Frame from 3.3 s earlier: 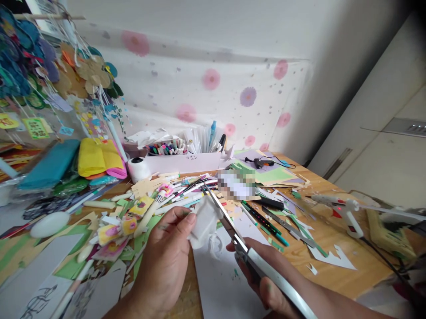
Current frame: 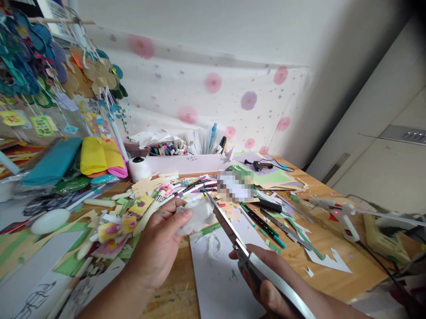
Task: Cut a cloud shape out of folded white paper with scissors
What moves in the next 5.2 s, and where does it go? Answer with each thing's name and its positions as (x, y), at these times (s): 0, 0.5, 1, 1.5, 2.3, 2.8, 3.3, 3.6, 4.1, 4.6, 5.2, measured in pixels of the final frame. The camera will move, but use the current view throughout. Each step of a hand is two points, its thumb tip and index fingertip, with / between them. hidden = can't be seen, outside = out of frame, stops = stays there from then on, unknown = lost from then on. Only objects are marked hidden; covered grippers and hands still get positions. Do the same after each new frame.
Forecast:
white paper cloud cutout: (197, 215) (198, 220) (197, 223) (197, 224) (215, 226) (215, 226) (205, 223) (202, 220) (204, 215) (215, 219) (231, 235)
large silver scissors: (244, 253) (245, 255) (245, 256) (244, 256) (248, 250) (243, 247) (248, 247) (251, 248) (271, 226) (297, 219) (303, 221)
left hand: (192, 208)/(189, 202) (195, 213)/(189, 209) (196, 215)/(189, 212) (195, 216)/(191, 214) (208, 225)/(203, 234) (213, 223)/(210, 231) (204, 218)/(201, 218) (199, 214)/(196, 212) (201, 213)/(201, 213) (215, 227)/(211, 217) (227, 243)/(225, 233)
right hand: (261, 289)/(233, 259) (268, 297)/(237, 254) (270, 301)/(235, 257) (273, 307)/(233, 257) (268, 292)/(232, 258) (258, 285)/(229, 260) (265, 286)/(236, 259) (268, 287)/(246, 272) (271, 232)/(268, 219) (296, 222)/(296, 213) (254, 238)/(251, 237)

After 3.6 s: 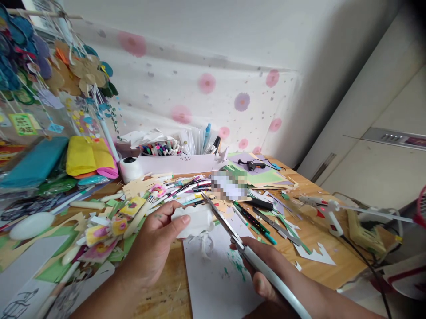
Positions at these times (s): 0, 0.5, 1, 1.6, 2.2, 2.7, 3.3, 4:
white paper cloud cutout: (194, 220) (196, 214) (207, 218) (222, 234) (222, 238) (220, 226) (217, 243) (224, 236)
large silver scissors: (241, 245) (262, 224) (287, 217) (291, 220) stops
left hand: (191, 214)/(188, 212) (193, 213)/(193, 213) (206, 226)/(203, 217) (219, 241)/(217, 232) (217, 239)/(214, 248) (209, 228)/(201, 246) (219, 240)/(219, 243) (215, 239)/(210, 250)
right hand: (255, 281)/(237, 269) (262, 230)/(259, 217) (287, 220)/(286, 211) (244, 236)/(242, 235) (233, 230)/(237, 239) (233, 228)/(238, 236) (234, 242)/(228, 232) (241, 226)/(241, 229)

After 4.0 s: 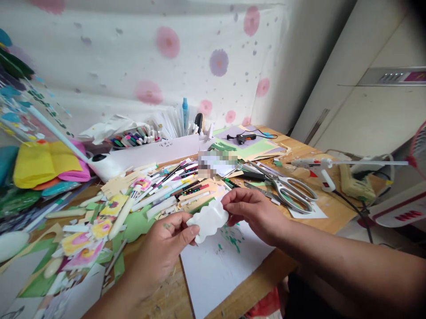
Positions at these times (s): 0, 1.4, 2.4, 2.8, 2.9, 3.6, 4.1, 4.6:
white paper cloud cutout: (208, 220) (211, 213) (167, 201) (211, 243) (212, 244) (216, 245) stops
left hand: (200, 225)/(197, 235) (187, 209)/(189, 206) (155, 197)/(151, 197) (197, 232)/(201, 233) (203, 235)/(206, 234) (207, 241)/(204, 251) (205, 241)/(201, 249) (203, 243)/(201, 249)
right hand: (223, 207)/(226, 209) (221, 210)/(229, 210) (202, 268)/(202, 284) outside (244, 269)/(239, 256) (227, 206)/(226, 210) (233, 171)/(227, 171) (219, 172)/(218, 159)

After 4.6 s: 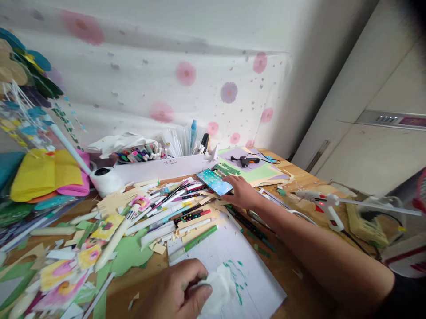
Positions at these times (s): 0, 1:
smartphone: (215, 182) (220, 191)
right hand: (223, 197)/(222, 182) (234, 203)/(233, 191)

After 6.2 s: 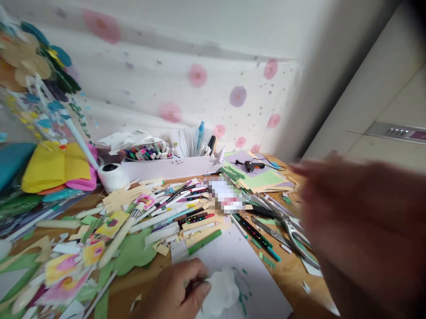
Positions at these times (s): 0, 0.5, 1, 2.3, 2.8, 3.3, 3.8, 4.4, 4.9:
white paper cloud cutout: hidden (218, 289) (223, 292) (221, 276) (220, 274) (219, 286) (217, 293) (215, 294) (215, 296)

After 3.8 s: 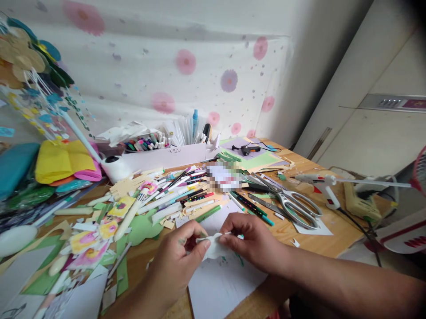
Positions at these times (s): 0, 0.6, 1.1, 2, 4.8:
white paper cloud cutout: (214, 247) (213, 248) (213, 250) (219, 250) (214, 227)
left hand: (208, 239)/(206, 248) (206, 239)/(203, 252) (202, 238)/(200, 245) (208, 243)/(209, 231) (204, 224)/(202, 244)
right hand: (218, 238)/(224, 242) (217, 242)/(220, 244) (217, 245)/(218, 245) (242, 248)/(232, 252) (239, 221)/(232, 224)

